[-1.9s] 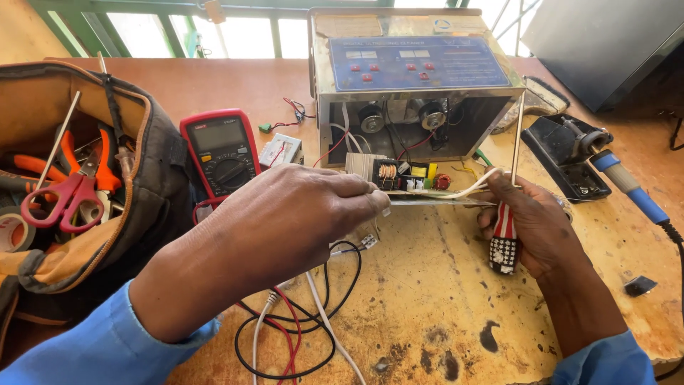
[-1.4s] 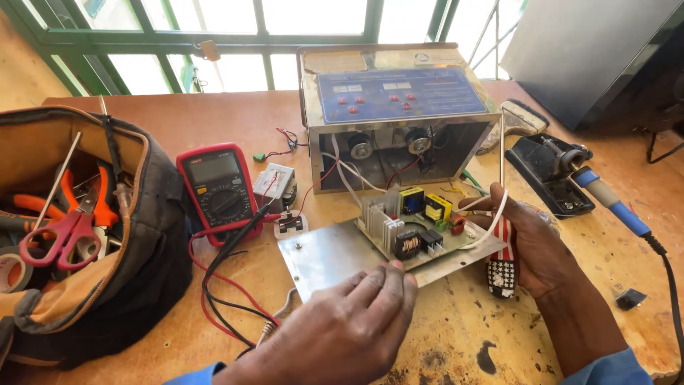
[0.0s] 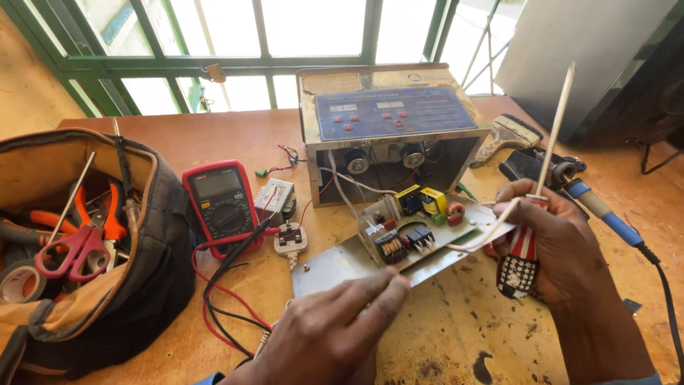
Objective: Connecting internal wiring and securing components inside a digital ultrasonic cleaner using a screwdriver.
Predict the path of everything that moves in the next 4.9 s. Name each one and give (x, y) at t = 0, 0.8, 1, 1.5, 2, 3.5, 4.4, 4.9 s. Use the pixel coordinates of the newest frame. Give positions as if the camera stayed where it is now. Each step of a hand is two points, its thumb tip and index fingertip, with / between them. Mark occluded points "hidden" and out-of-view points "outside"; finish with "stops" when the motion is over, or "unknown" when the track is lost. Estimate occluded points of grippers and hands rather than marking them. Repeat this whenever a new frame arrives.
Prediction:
screwdriver with stars-and-stripes handle: (533, 209) (493, 171) (474, 187) (494, 242) (521, 274) (509, 272) (519, 269) (520, 269)
metal base plate with circuit board: (404, 252) (419, 222) (385, 237) (341, 238) (333, 235) (328, 225) stops
left hand: (382, 311)/(403, 281) (412, 221)/(401, 229) (409, 217)/(415, 181) (392, 195)/(403, 171) (355, 190)/(357, 183) (375, 203)/(385, 185) (375, 202)/(390, 188) (380, 210)/(393, 184)
right hand: (496, 208)/(504, 206) (450, 177)/(455, 174) (446, 187)/(442, 190) (493, 246)/(488, 205) (535, 328)/(548, 283) (533, 319)/(554, 315) (613, 325)/(610, 309) unknown

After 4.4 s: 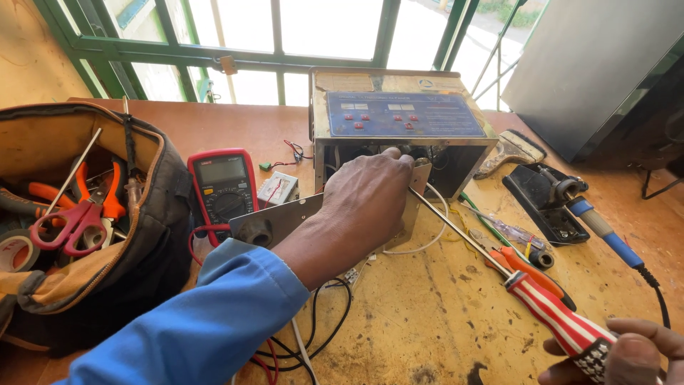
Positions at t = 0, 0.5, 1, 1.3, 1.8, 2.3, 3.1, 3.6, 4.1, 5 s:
screwdriver with stars-and-stripes handle: (519, 282) (521, 283) (522, 284) (527, 281) (513, 294) (519, 298) (520, 306) (512, 310) (530, 333) (521, 245)
metal base plate with circuit board: (333, 221) (333, 222) (335, 223) (334, 222) (331, 224) (331, 227) (331, 230) (332, 229) (336, 232) (396, 243)
left hand: (381, 203)/(398, 190) (385, 212)/(401, 187) (385, 207)/(403, 190) (384, 204)/(403, 189) (381, 206)/(403, 190) (383, 201)/(404, 193) (416, 183)/(407, 203) (415, 186)/(412, 192) (337, 221)/(369, 214) (333, 191)/(349, 185)

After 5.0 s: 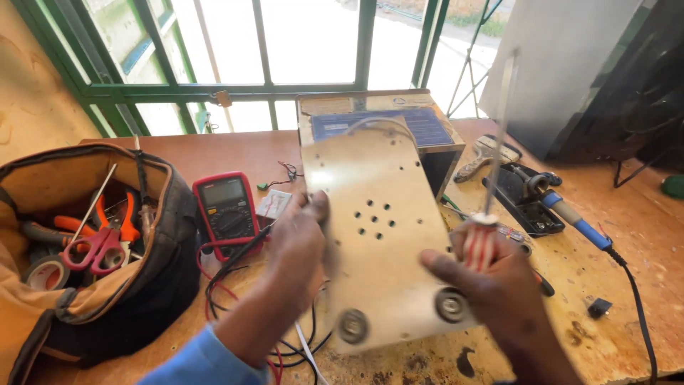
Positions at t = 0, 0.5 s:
screwdriver with stars-and-stripes handle: (483, 227) (540, 203)
metal base plate with circuit board: (379, 235) (458, 265)
left hand: (322, 195)/(336, 190) (364, 231)/(318, 178)
right hand: (424, 262)/(454, 263) (496, 241)/(524, 240)

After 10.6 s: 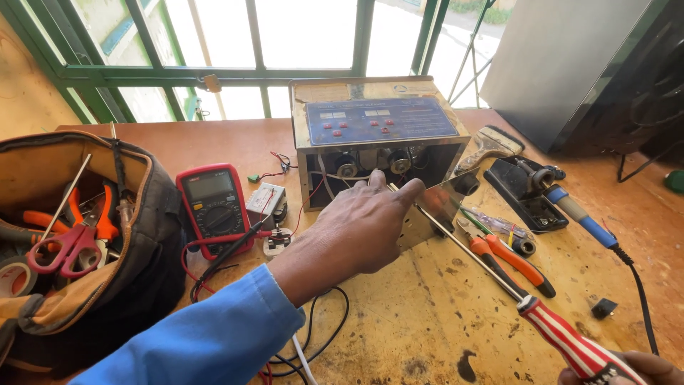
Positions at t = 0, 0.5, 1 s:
screwdriver with stars-and-stripes handle: (531, 308) (524, 307) (552, 301)
metal base plate with circuit board: (411, 222) (411, 224) (393, 236)
left hand: (377, 236)/(416, 187) (382, 227)/(418, 189) (402, 234)/(408, 188)
right hand: (681, 309)/(643, 328) (610, 348)/(569, 334) (558, 310)/(528, 331)

